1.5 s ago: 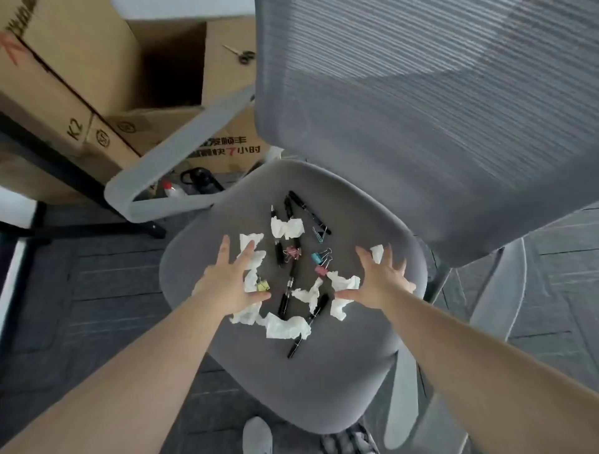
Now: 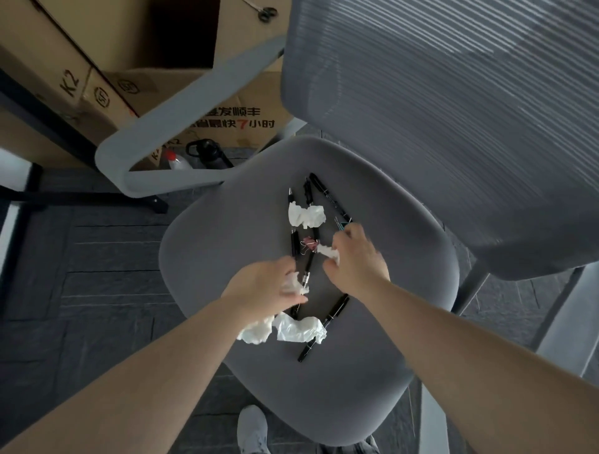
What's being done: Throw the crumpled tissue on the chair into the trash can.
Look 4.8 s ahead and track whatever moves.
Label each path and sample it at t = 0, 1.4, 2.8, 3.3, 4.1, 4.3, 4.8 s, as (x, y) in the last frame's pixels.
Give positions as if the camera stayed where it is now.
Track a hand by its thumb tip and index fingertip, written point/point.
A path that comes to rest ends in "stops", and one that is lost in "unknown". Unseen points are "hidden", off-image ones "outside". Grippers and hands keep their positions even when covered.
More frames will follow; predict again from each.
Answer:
large bunch of crumpled white tissues: (292, 285) (178, 308) outside outside outside stops
small bunch of crumpled white tissues: (328, 253) (260, 281) outside outside outside stops
left hand: (304, 296)/(288, 281) (106, 377)/(111, 362) outside outside outside outside outside
right hand: (331, 256)/(335, 245) (251, 330)/(250, 301) outside outside outside outside outside

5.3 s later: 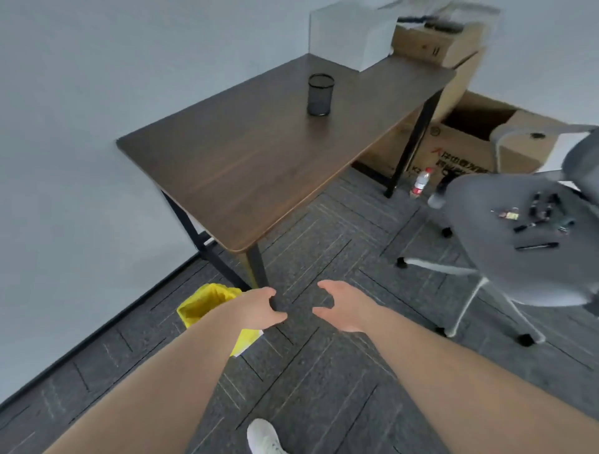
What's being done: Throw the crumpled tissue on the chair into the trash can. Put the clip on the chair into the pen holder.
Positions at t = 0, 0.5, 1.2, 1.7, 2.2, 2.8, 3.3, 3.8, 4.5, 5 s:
pink and yellow binder clips: (510, 215) (510, 215) (510, 215) (510, 215) (510, 215) (510, 215) (510, 215) (536, 231) (542, 216) (521, 136)
blue binder clips: (564, 226) (564, 226) (564, 226) (564, 226) (574, 230) (578, 226) (581, 222) (566, 227) (583, 219) (571, 139)
left hand: (287, 312)/(272, 289) (527, 288)/(502, 250) (576, 216)/(581, 195) (519, 210)/(536, 201) (510, 217)/(522, 221) (508, 218)/(511, 221) (540, 201)/(547, 199) (553, 221)/(548, 219) (555, 205)/(548, 208) (538, 126)/(530, 127)
right hand: (312, 306)/(318, 278) (577, 301)/(579, 270) outside (590, 226)/(584, 217) (569, 237)/(564, 227) (576, 245)/(569, 237) (594, 222)/(596, 224) (571, 222)/(576, 224) (595, 210)/(594, 215) (583, 129)/(590, 131)

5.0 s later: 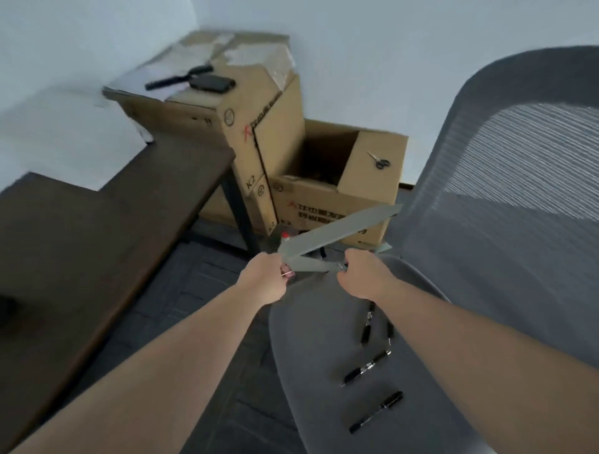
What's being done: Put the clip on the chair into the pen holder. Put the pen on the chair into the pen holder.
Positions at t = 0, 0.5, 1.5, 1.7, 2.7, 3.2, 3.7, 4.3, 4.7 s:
pink and yellow binder clips: (285, 271) (23, 307) outside outside outside outside outside hidden hidden
blue binder clips: (342, 267) (94, 278) outside outside outside outside outside hidden hidden
left hand: (285, 277)/(280, 273) outside outside outside outside outside (86, 317)/(107, 269) (333, 376)/(345, 343) (368, 380)/(362, 360)
right hand: (341, 267)/(348, 272) (58, 288)/(69, 283) outside outside outside outside (111, 314)/(136, 280) (367, 396)/(376, 386) (384, 406)/(385, 413)

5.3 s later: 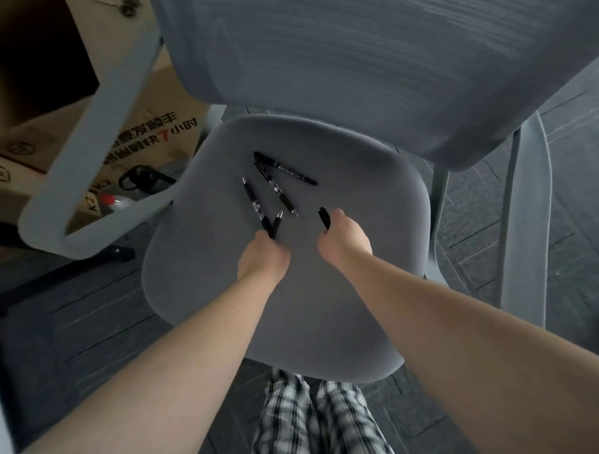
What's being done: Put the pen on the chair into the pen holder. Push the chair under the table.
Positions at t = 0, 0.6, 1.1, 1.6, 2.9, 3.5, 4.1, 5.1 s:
pair of black click pens: (275, 227) (237, 182) (207, 170) (195, 180) hidden hidden hidden hidden
bunch of black markers and pen: (325, 219) (261, 173) (244, 145) (231, 173) hidden hidden hidden outside
left hand: (270, 246)/(268, 244) (252, 206)/(237, 204) (223, 200)/(220, 193) (216, 185)/(212, 204) unknown
right hand: (332, 234)/(331, 226) (281, 197)/(283, 186) (275, 174)/(277, 157) (271, 194)/(271, 186) unknown

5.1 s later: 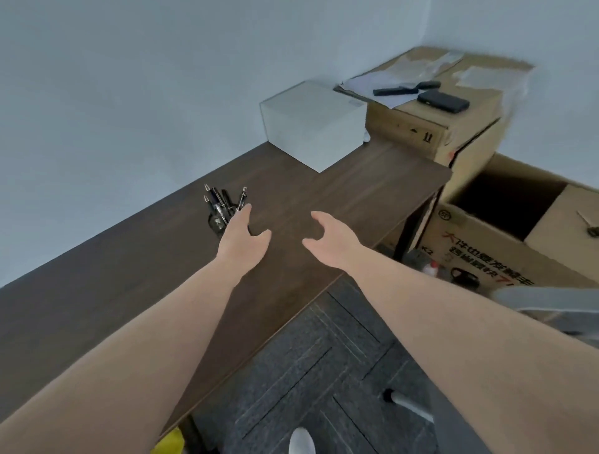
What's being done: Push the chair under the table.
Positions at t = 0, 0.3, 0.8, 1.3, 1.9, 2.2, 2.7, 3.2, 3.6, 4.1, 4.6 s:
gray mesh office chair: (477, 412) (477, 412) (477, 412) (477, 412) (479, 394) (477, 393) (439, 387) (407, 374) (386, 356) (367, 338) (356, 319)
left hand: (268, 228)/(248, 201) (373, 282)/(353, 244) outside outside outside outside outside outside outside outside outside
right hand: (304, 236)/(312, 209) (415, 299)/(426, 264) outside outside outside outside outside outside outside outside outside

